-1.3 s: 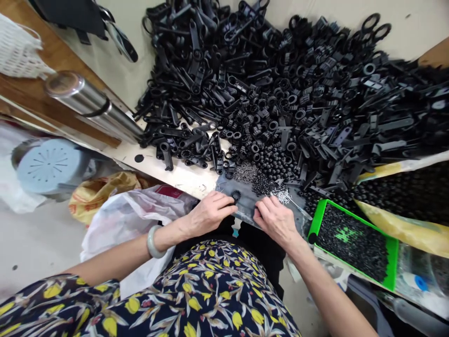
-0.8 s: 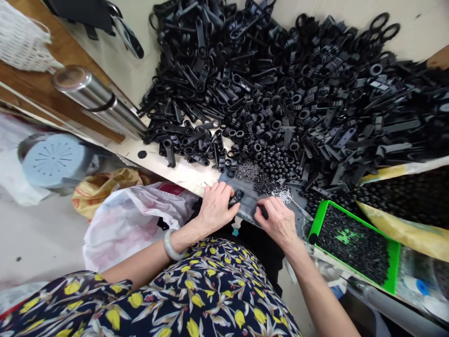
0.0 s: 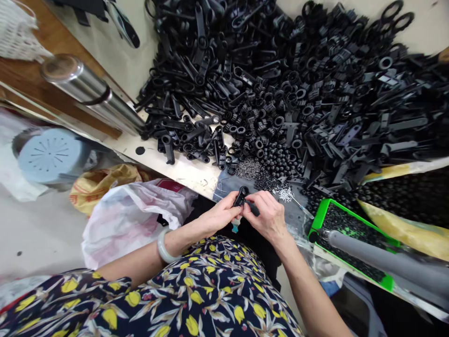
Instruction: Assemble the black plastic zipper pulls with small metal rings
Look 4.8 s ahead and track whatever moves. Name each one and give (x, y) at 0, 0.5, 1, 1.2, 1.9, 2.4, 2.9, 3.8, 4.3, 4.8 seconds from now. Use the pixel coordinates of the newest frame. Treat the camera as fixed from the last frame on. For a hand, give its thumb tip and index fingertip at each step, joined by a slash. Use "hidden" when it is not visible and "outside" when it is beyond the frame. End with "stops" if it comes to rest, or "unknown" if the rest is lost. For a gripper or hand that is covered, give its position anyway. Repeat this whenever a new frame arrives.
black plastic pull with ring end: (241, 197) (241, 198) (240, 185) (239, 179) (240, 196) (239, 197) (238, 196) (236, 199) (233, 188) (233, 181)
left hand: (244, 210)/(247, 200) (243, 212)/(249, 199) (230, 190)/(245, 175) (238, 190)/(244, 176) (247, 208)/(249, 190) (246, 208)/(248, 195) (244, 207)/(244, 197) (243, 203)/(243, 200) (236, 193)/(234, 193) (242, 186)/(239, 190)
right hand: (248, 203)/(246, 202) (249, 203)/(246, 203) (261, 200)/(256, 197) (259, 196)/(258, 187) (246, 195)/(241, 183) (249, 196)/(245, 184) (251, 196)/(248, 186) (246, 197)/(244, 189) (248, 195)/(244, 195) (249, 193)/(245, 193)

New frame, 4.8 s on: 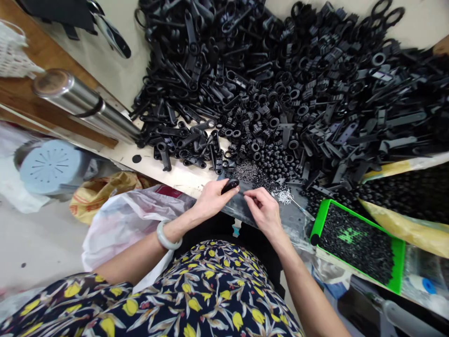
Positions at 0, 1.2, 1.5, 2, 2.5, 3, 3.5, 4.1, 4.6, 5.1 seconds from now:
black plastic pull with ring end: (230, 185) (230, 193) (231, 192) (233, 194) (233, 194) (237, 197) (237, 205) (236, 205) (235, 204) (234, 202)
left hand: (239, 190)/(236, 194) (247, 198)/(240, 202) (247, 197)/(239, 204) (250, 197)/(239, 210) (249, 196)/(241, 207) (250, 199)/(249, 205) (243, 204)/(245, 208) (244, 205)/(246, 210) (242, 204)/(243, 210) (240, 201)/(242, 209)
right hand: (247, 197)/(243, 197) (247, 201)/(244, 200) (249, 203)/(245, 198) (249, 204)/(247, 198) (250, 202)/(249, 197) (255, 201)/(253, 199) (245, 206)/(243, 204) (243, 208)/(239, 205) (242, 206)/(239, 204) (241, 203)/(242, 209)

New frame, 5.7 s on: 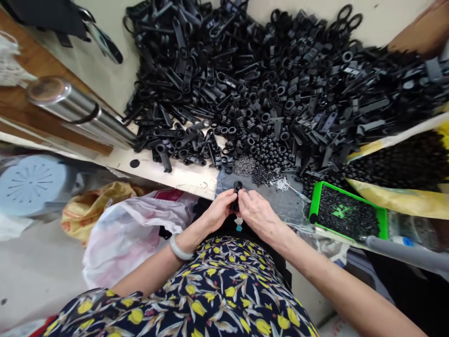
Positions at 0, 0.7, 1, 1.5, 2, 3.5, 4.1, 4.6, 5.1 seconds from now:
black plastic pull with ring end: (236, 195) (241, 190) (244, 186) (243, 183) (246, 183) (245, 190) (252, 192) (252, 192) hidden
flat black plastic clip piece: hidden (290, 164) (293, 171) (253, 195) (256, 197) (253, 192) hidden hidden hidden
left hand: (242, 195)/(242, 196) (252, 187)/(251, 191) (249, 187)/(252, 180) (258, 184)/(253, 179) (260, 185)/(257, 180) (243, 193)/(250, 188) (289, 165)/(286, 169) (285, 172)/(290, 170) (258, 196)/(264, 194)
right hand: (244, 203)/(237, 198) (292, 162)/(290, 161) (298, 168)/(298, 171) (259, 199)/(254, 195) (261, 200)/(256, 199) (253, 199)/(250, 193) (295, 192)/(290, 190) (286, 188)/(285, 192) (286, 191)/(285, 194)

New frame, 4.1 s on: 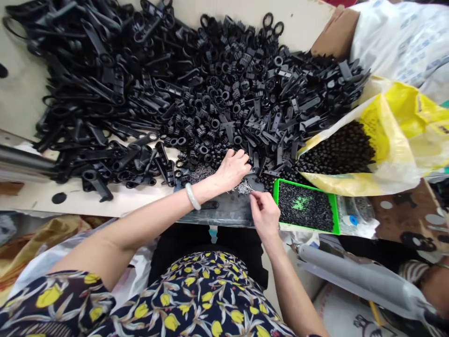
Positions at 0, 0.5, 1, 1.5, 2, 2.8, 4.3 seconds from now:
grey electric screwdriver: (358, 278) (358, 278) (358, 278) (358, 278) (358, 278) (338, 255) (163, 227)
left hand: (245, 168)/(244, 172) (239, 177)/(243, 175) (214, 208)/(221, 204) stops
right hand: (253, 195)/(249, 193) (247, 192)/(246, 195) (247, 194)/(247, 197) (233, 202)/(233, 202) (219, 206)/(217, 206) (313, 247)/(333, 235) (216, 193)/(226, 189)

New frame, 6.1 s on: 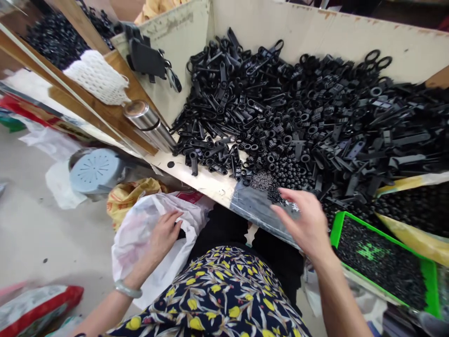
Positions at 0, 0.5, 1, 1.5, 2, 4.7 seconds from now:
left hand: (181, 220)/(184, 216) (240, 182)/(241, 175) (232, 186)/(232, 183) (238, 180)/(237, 180) (241, 175)/(238, 175) (277, 213)/(267, 210)
right hand: (274, 204)/(280, 191) (245, 177)/(244, 176) (257, 149)/(260, 139) (249, 173)/(249, 175) (248, 174)/(248, 176) (276, 208)/(271, 206)

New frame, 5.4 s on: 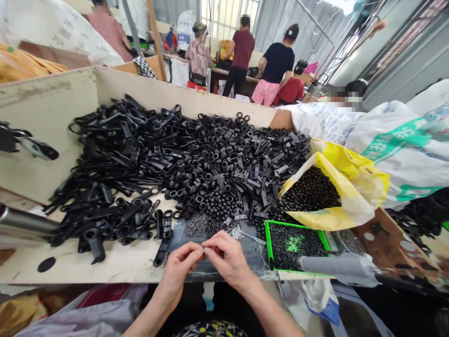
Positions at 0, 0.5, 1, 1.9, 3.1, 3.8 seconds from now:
black plastic pull with ring end: (168, 225) (168, 225) (168, 225) (168, 225) (167, 218) (196, 259)
left hand: (206, 249)/(203, 258) (206, 250)/(204, 257) (203, 250)/(202, 251) (202, 252)/(200, 252) (173, 225)/(163, 231) (194, 264)/(195, 252)
right hand: (206, 249)/(201, 249) (207, 252)/(201, 253) (205, 252)/(201, 250) (206, 253)/(201, 252) (209, 254)/(206, 251) (208, 262)/(206, 260)

